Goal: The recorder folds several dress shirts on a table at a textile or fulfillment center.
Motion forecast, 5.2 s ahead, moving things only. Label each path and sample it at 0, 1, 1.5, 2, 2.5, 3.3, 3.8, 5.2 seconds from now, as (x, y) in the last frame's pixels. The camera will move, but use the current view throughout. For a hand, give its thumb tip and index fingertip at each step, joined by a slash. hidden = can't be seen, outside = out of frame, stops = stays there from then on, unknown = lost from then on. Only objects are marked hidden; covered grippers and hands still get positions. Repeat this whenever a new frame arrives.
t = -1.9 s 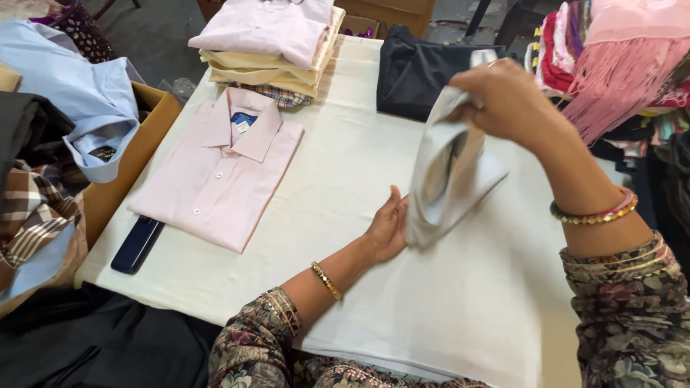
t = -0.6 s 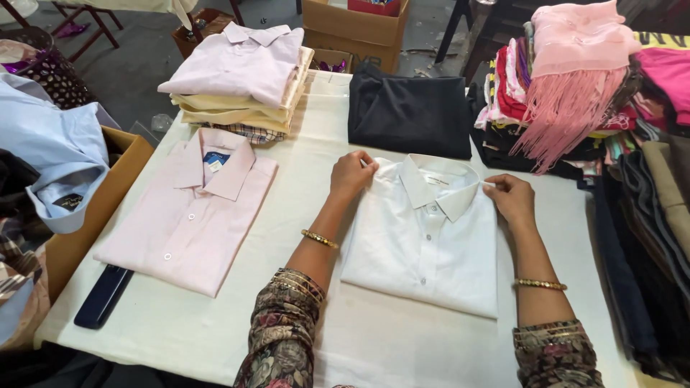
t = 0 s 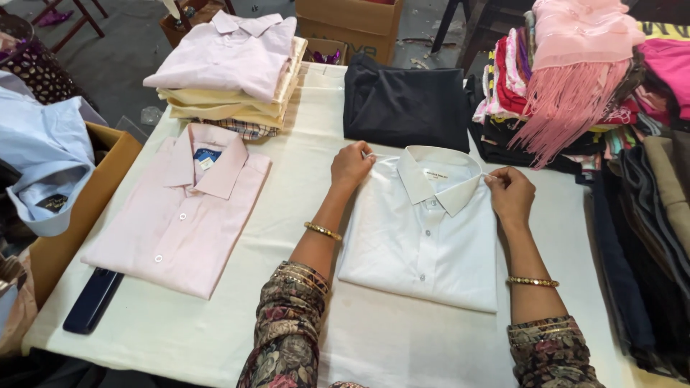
folded white dress shirt: (423, 230) (429, 215) (424, 221) (422, 227) (424, 227) (423, 227) (421, 222) (206, 204)
left hand: (376, 157)/(370, 153) (408, 239)/(408, 200) (383, 213)/(378, 180) (386, 165)/(378, 143) (382, 158)/(368, 155) (373, 177)/(368, 148) (368, 198)/(376, 154) (156, 177)/(143, 145)
right hand: (486, 177)/(490, 176) (429, 267)/(436, 227) (476, 218)/(487, 190) (469, 187)/(482, 170) (478, 188)/(495, 177) (489, 206)/(500, 176) (473, 244)/(473, 191) (243, 229)/(258, 181)

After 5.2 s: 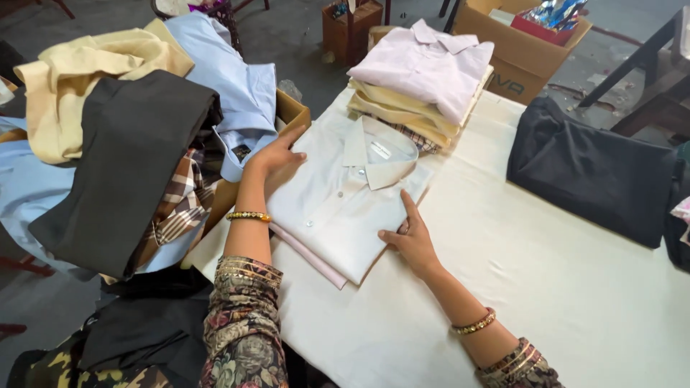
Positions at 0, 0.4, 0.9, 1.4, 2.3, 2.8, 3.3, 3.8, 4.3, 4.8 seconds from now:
folded white dress shirt: (345, 197) (340, 197) (340, 193) (339, 189) (344, 204) (338, 163) (309, 167) (335, 187) (338, 180) (326, 185)
left hand: (307, 157)/(306, 126) (300, 160)/(297, 122) (285, 175)/(290, 133) (271, 176)/(251, 148) (322, 209)/(283, 181) (312, 198)/(310, 190) (280, 67)/(267, 49) (326, 123)/(314, 108) (304, 119)/(302, 100) (247, 174)/(250, 165)
right hand: (381, 235)/(403, 194) (372, 238)/(397, 198) (358, 251)/(371, 212) (351, 261)/(354, 226) (322, 166)/(311, 168) (368, 99)/(355, 91) (379, 148)/(383, 132) (401, 164)/(402, 165) (406, 169)/(413, 156) (340, 257)/(317, 239)

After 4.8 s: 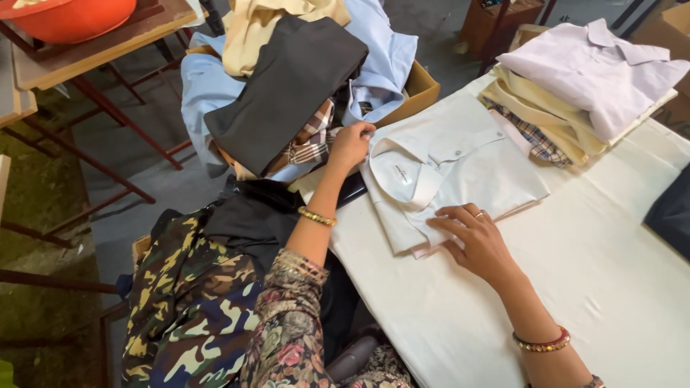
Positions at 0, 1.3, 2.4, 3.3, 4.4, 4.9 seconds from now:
folded white dress shirt: (447, 172) (445, 167) (444, 166) (452, 179) (459, 178) (468, 171)
left hand: (369, 138)/(375, 131) (364, 122)/(361, 112) (356, 133)/(354, 127) (494, 113)/(500, 113) (456, 114)/(465, 84) (377, 140)/(378, 130)
right hand: (444, 249)/(429, 223) (428, 227)/(424, 223) (416, 242)/(410, 225) (529, 180)/(539, 181) (547, 182)/(565, 171) (461, 241)/(447, 226)

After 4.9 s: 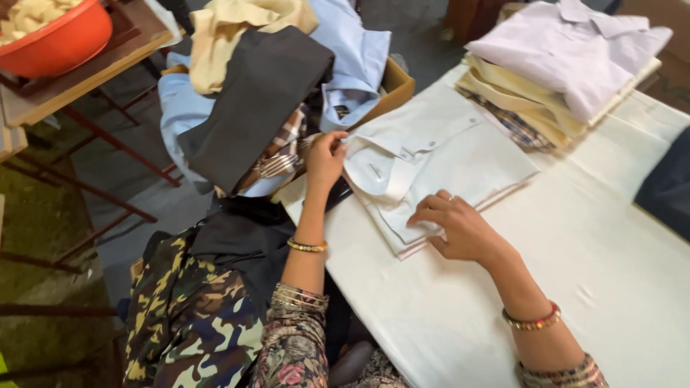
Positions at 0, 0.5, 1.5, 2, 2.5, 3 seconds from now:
left hand: (346, 145)/(345, 135) (344, 140)/(351, 142) (329, 154)/(330, 141) (382, 239)/(396, 226) (370, 197)/(375, 187) (354, 116)/(340, 106)
right hand: (429, 238)/(414, 225) (418, 230)/(412, 226) (450, 208)/(450, 195) (508, 158)/(518, 154) (529, 188)/(540, 173) (538, 256)/(540, 241)

